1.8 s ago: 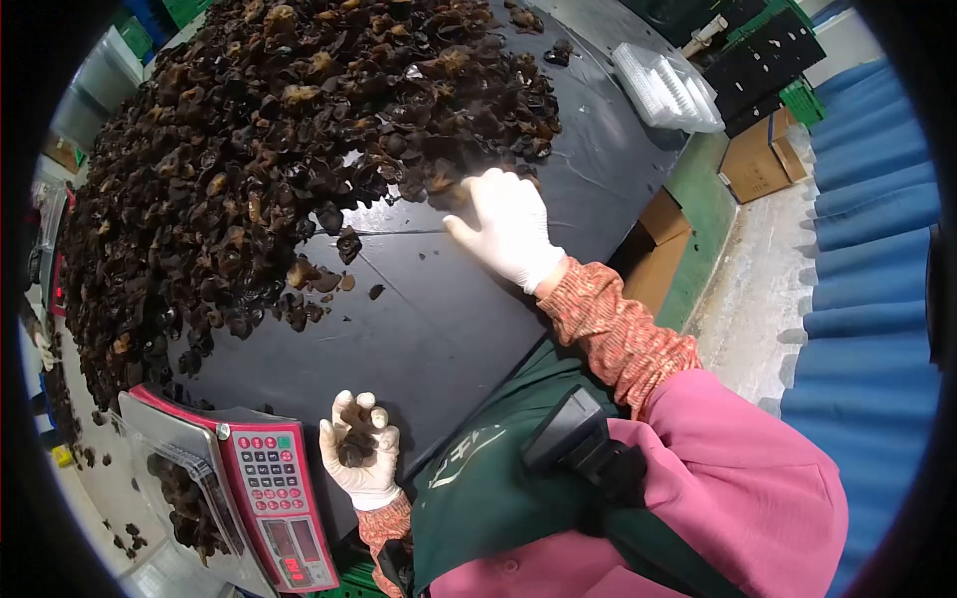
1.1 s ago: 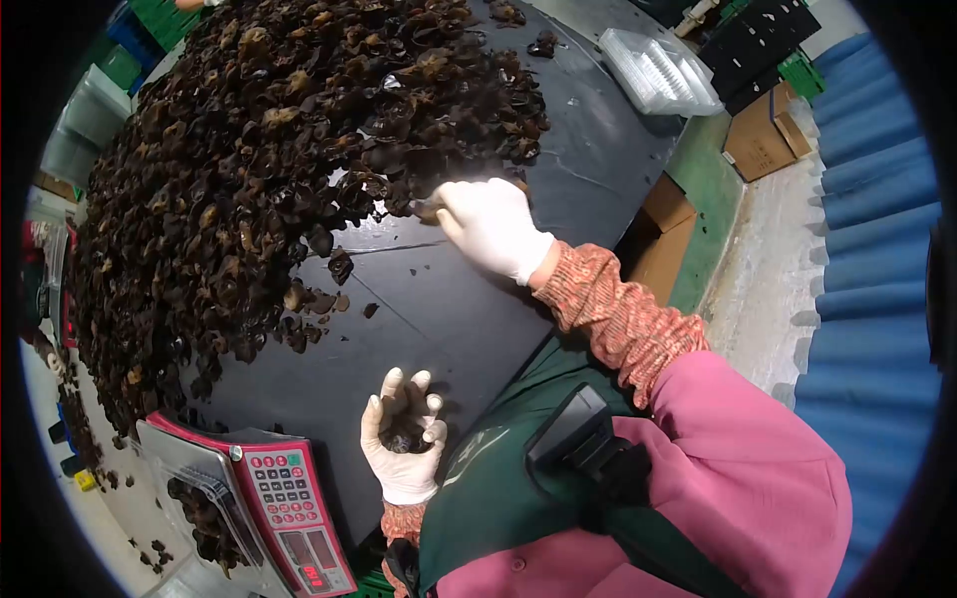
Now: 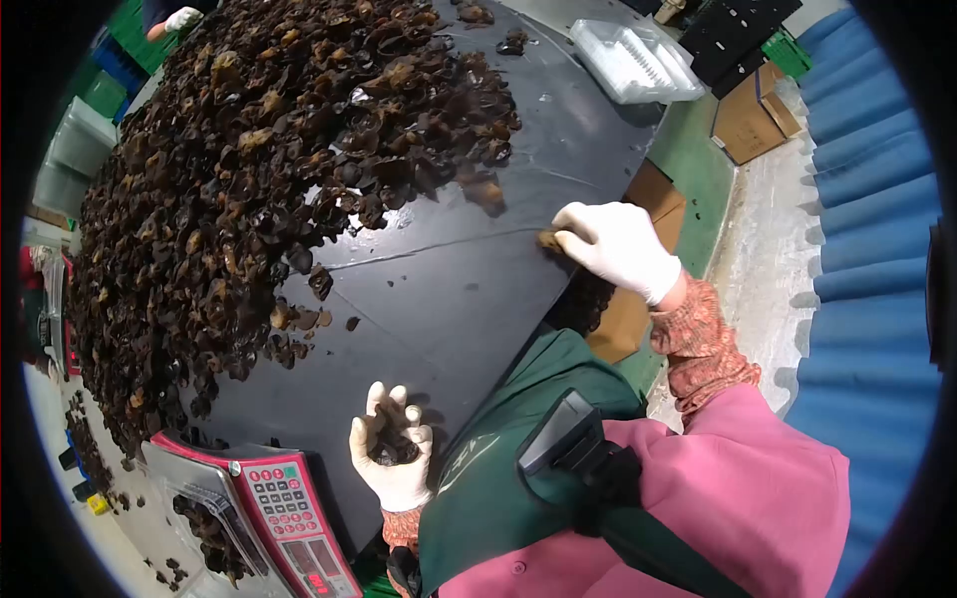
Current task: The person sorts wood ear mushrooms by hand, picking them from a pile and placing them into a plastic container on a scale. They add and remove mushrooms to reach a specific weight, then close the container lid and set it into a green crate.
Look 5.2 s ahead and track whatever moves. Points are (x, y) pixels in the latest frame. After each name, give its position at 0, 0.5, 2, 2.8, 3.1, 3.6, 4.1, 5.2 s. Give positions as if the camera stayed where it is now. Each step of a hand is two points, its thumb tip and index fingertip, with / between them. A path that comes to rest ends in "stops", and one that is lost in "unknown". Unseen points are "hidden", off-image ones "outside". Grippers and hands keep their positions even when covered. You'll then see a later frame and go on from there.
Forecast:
handful of wood ear mushrooms: (392, 437) (390, 439) (216, 532) stops
left hand: (353, 421)/(373, 386) (349, 428)/(366, 392) (207, 545)/(185, 535) (229, 551)/(220, 557) (221, 542)/(225, 552) (222, 543)/(217, 548) (217, 542)/(208, 548) (216, 553)/(209, 558)
right hand: (560, 234)/(562, 223) (500, 198)/(493, 195) (406, 361)/(385, 353) (357, 385)/(335, 376) (327, 373)/(306, 364) (305, 351)/(286, 346) (310, 351)/(292, 346) (338, 343)/(321, 334)

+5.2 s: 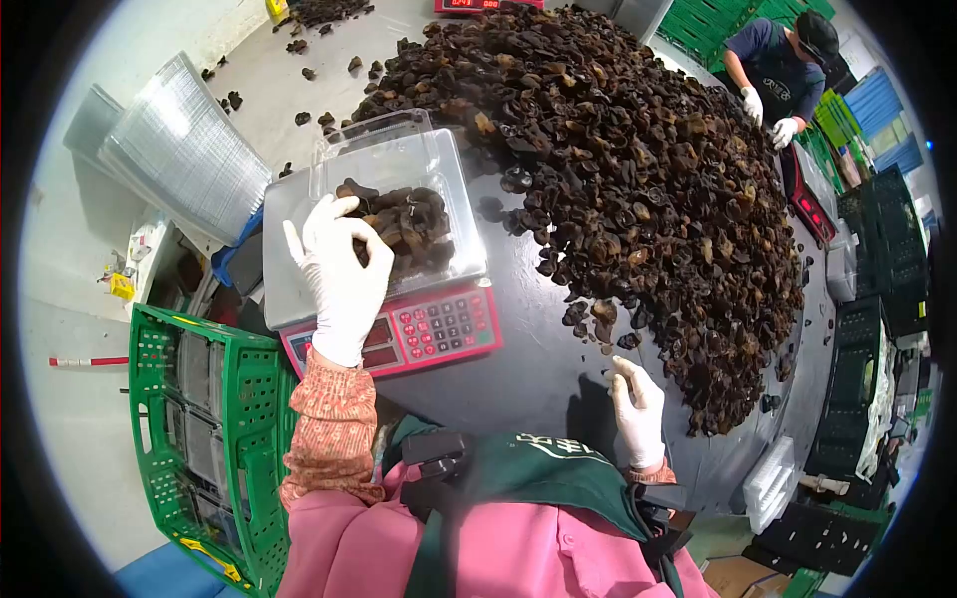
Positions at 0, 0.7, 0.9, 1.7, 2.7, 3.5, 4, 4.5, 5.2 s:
left hand: (368, 240)/(367, 234) (563, 409)/(569, 397) (551, 456)/(557, 447) (502, 409)/(510, 405) (349, 249)/(341, 210) (294, 300)/(315, 316) (321, 298)/(340, 319) (308, 298)/(320, 307) (336, 218)/(350, 182)
right hand: (615, 380)/(615, 363) (585, 386)/(569, 370) (584, 397)/(567, 384) (614, 455)/(614, 442) (584, 419)/(585, 398) (475, 219)/(480, 177) (350, 276)/(357, 265) (515, 187)/(497, 182) (634, 341)/(622, 332)

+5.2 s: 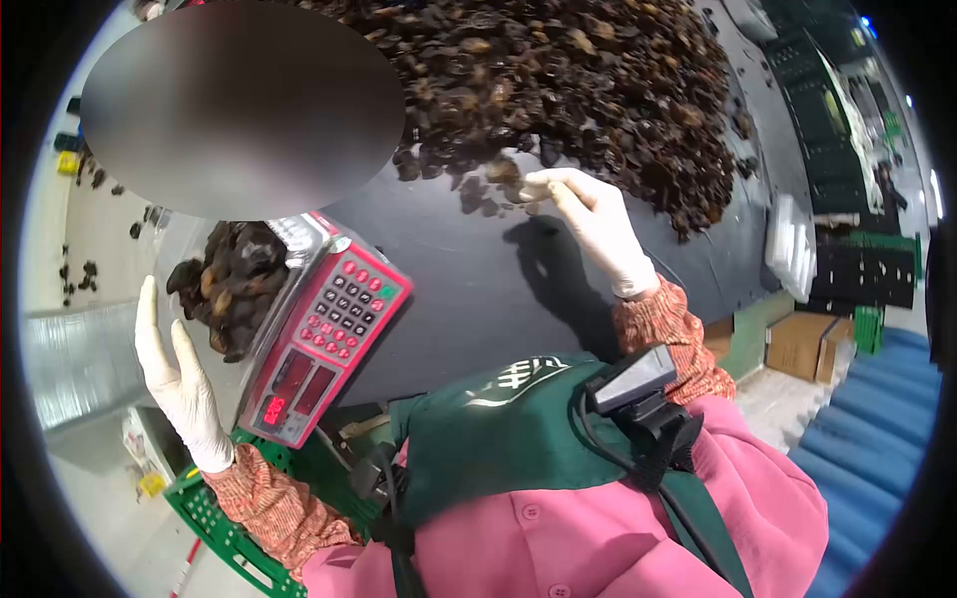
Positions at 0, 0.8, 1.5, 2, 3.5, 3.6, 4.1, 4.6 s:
clear plastic clamshell container: (239, 272) (239, 272) (239, 272) (237, 291) (257, 511) (240, 505) hidden hidden
left hand: (172, 322)/(156, 282) (189, 401)/(168, 376) (227, 412)/(246, 401) (215, 404)/(257, 389) (226, 523)/(230, 520) (205, 519)/(210, 528) unknown
right hand: (549, 189)/(530, 185) (450, 190)/(457, 178) (263, 106)/(259, 117) (274, 252)/(286, 213) (403, 241)/(382, 237) (436, 229)/(413, 223) (535, 246)/(512, 234) (575, 244)/(557, 230)

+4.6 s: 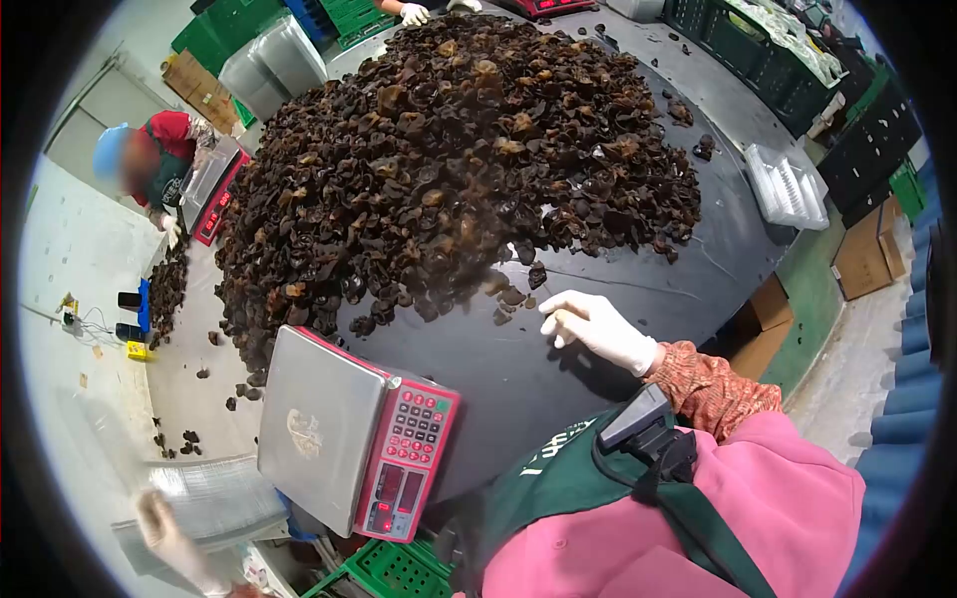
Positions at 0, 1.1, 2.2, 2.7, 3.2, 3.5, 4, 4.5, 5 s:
clear plastic clamshell container: (127, 463) (317, 418) stops
handful of wood ear mushrooms: hidden hidden hidden hidden (536, 318) (543, 346) (570, 351) (578, 351) (600, 359)
left hand: (151, 495)/(150, 487) (532, 377)/(513, 351) (515, 368)/(508, 342) (520, 368)/(512, 340) (530, 323)/(526, 306) (524, 337)/(540, 330) (542, 343)/(566, 336) (552, 343)/(576, 338) (563, 335)/(599, 338)
right hand: (556, 318)/(542, 313) (562, 360)/(550, 347) (558, 301)/(546, 281) (638, 272)/(630, 253) (643, 291)/(640, 267) (616, 289)/(615, 270) (644, 290)/(625, 294) (691, 298)/(690, 286) (642, 315)/(638, 302)

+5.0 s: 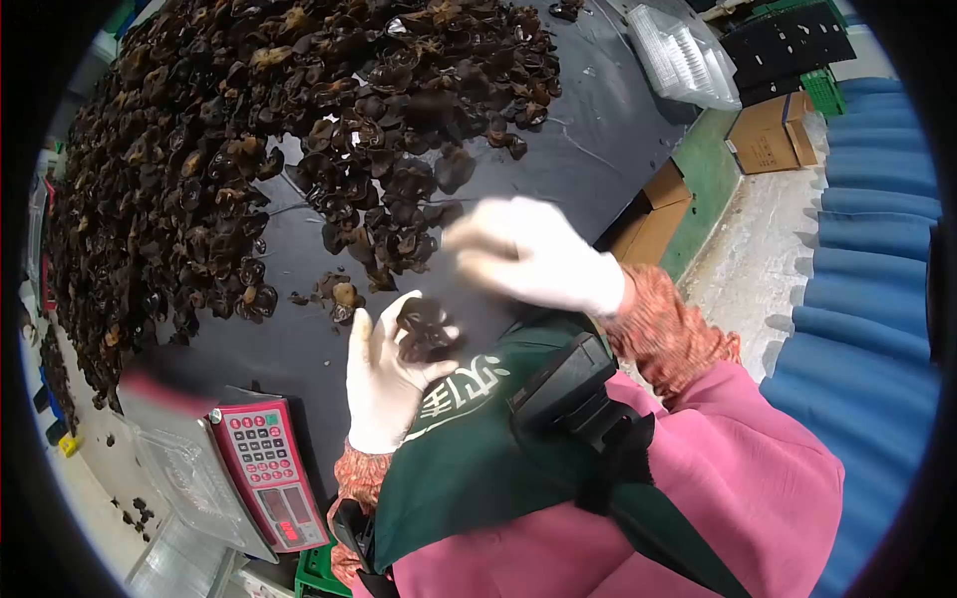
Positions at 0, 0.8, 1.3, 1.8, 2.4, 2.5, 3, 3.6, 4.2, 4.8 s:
handful of wood ear mushrooms: (423, 329) (410, 348) (416, 338) (414, 359) (404, 364) (400, 367) (401, 375) (413, 377) (411, 372) (405, 376)
left hand: (362, 311)/(419, 297) (372, 320)/(407, 306) (363, 313)/(419, 300) (376, 325)/(417, 309) (362, 332)/(399, 313) (356, 338)/(392, 315) (359, 344)/(397, 325) (377, 339)/(415, 328) (373, 332)/(415, 322) (364, 342)/(406, 329)
right hand: (468, 263)/(460, 242) (436, 181)/(429, 166) (469, 236)/(457, 244) (457, 209)/(456, 196) (446, 247)/(436, 242) (475, 227)/(465, 221) (404, 240)/(400, 229) (446, 234)/(447, 221) (492, 298)/(490, 284) (401, 258)/(407, 248)

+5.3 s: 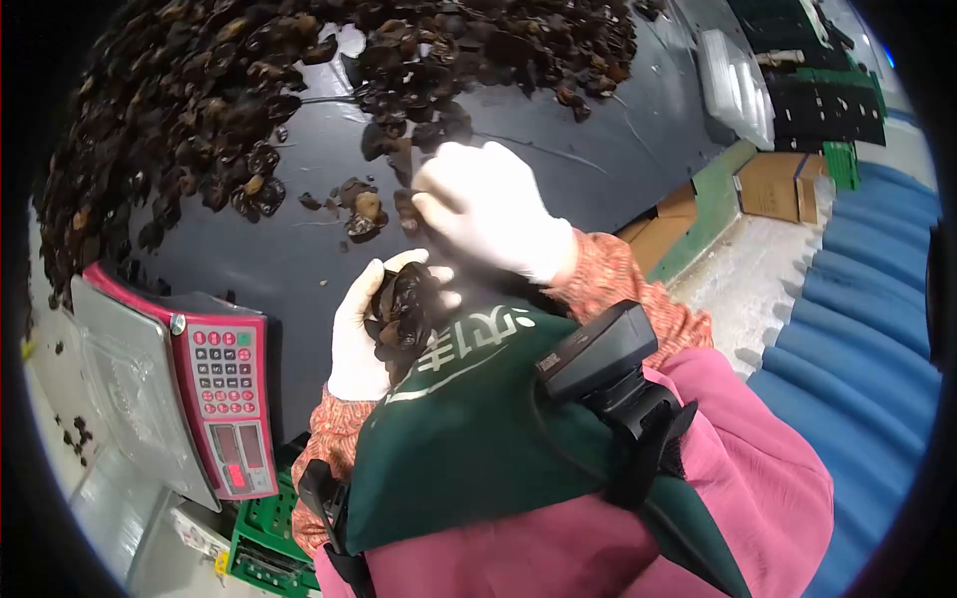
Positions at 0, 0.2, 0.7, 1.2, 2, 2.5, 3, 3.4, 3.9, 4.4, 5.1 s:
handful of wood ear mushrooms: (404, 314) (397, 309) (384, 314) (119, 437) (128, 402) stops
handful of wood ear mushrooms: hidden hidden hidden hidden hidden (409, 311) (402, 300) stops
left hand: (367, 260)/(416, 252) (356, 258)/(409, 249) (346, 262)/(389, 248) (94, 417)/(86, 399) (345, 236)/(410, 220) (342, 226)/(424, 221) (342, 223)/(413, 219) (353, 237)/(406, 229) (335, 237)/(407, 230) (326, 230)/(409, 214) (362, 239)/(413, 207)
right hand: (418, 209)/(425, 195) (435, 195)/(426, 188) (471, 205)/(436, 194) (510, 178)/(487, 160) (446, 256)/(440, 241) (457, 197)/(448, 184) (427, 208)/(411, 197) (418, 185)/(411, 173) (396, 202)/(387, 192) (419, 235)/(399, 218) (452, 99)/(450, 118)

